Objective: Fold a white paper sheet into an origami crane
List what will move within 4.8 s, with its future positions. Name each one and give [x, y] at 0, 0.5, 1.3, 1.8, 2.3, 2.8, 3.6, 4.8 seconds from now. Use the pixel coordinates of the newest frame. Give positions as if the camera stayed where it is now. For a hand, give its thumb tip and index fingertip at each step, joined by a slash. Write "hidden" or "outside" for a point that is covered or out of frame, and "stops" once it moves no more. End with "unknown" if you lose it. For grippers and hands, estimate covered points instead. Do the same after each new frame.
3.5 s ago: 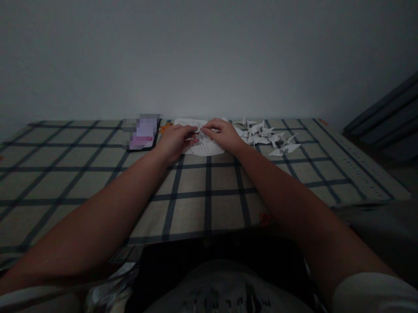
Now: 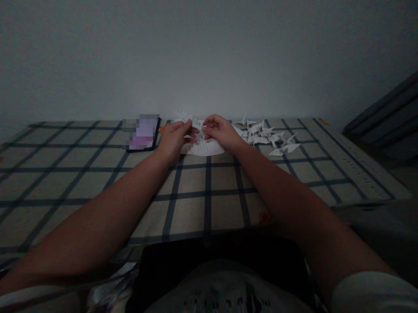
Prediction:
white origami paper crane: [196, 125] [199, 127] [200, 128] [203, 129] [204, 129] [202, 130] stops
left hand: [193, 119]/[193, 129] [198, 122]/[195, 137] [200, 127]/[194, 126] [205, 132]/[202, 128] [206, 133]/[203, 130] [201, 132]/[199, 122] [203, 128]/[198, 128] [202, 132]/[199, 120]

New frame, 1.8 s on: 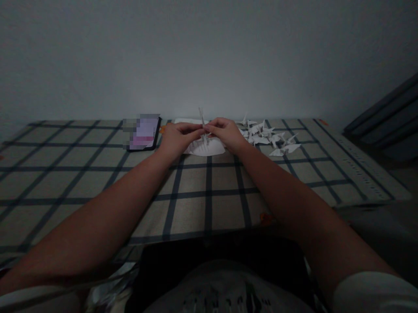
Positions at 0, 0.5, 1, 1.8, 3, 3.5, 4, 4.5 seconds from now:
left hand: [206, 132]/[203, 128] [207, 133]/[203, 130] [201, 132]/[199, 121] [204, 128]/[199, 128] [203, 132]/[200, 120] [201, 124]/[202, 127] [203, 127]/[202, 132] [203, 129]/[204, 134]

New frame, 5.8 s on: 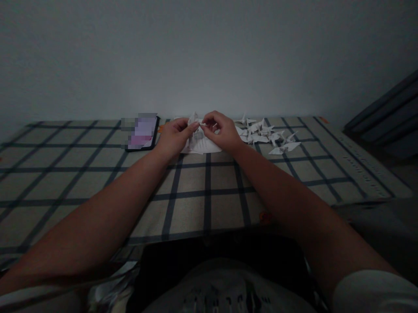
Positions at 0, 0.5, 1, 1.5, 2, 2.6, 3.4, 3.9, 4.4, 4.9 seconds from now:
left hand: [202, 123]/[198, 130] [201, 123]/[195, 130] [201, 125]/[196, 129] [202, 126]/[199, 129] [195, 123]/[196, 123] [197, 121]/[198, 122] [201, 125]/[200, 125] [198, 124]/[199, 122] [197, 126]/[197, 120] [195, 126]/[191, 108]
right hand: [201, 127]/[202, 126] [200, 124]/[201, 126] [200, 123]/[202, 125] [201, 123]/[204, 126] [205, 118]/[207, 123] [197, 128]/[197, 127] [199, 127]/[200, 127] [198, 127]/[200, 127] [199, 127]/[201, 127] [202, 127]/[204, 123]

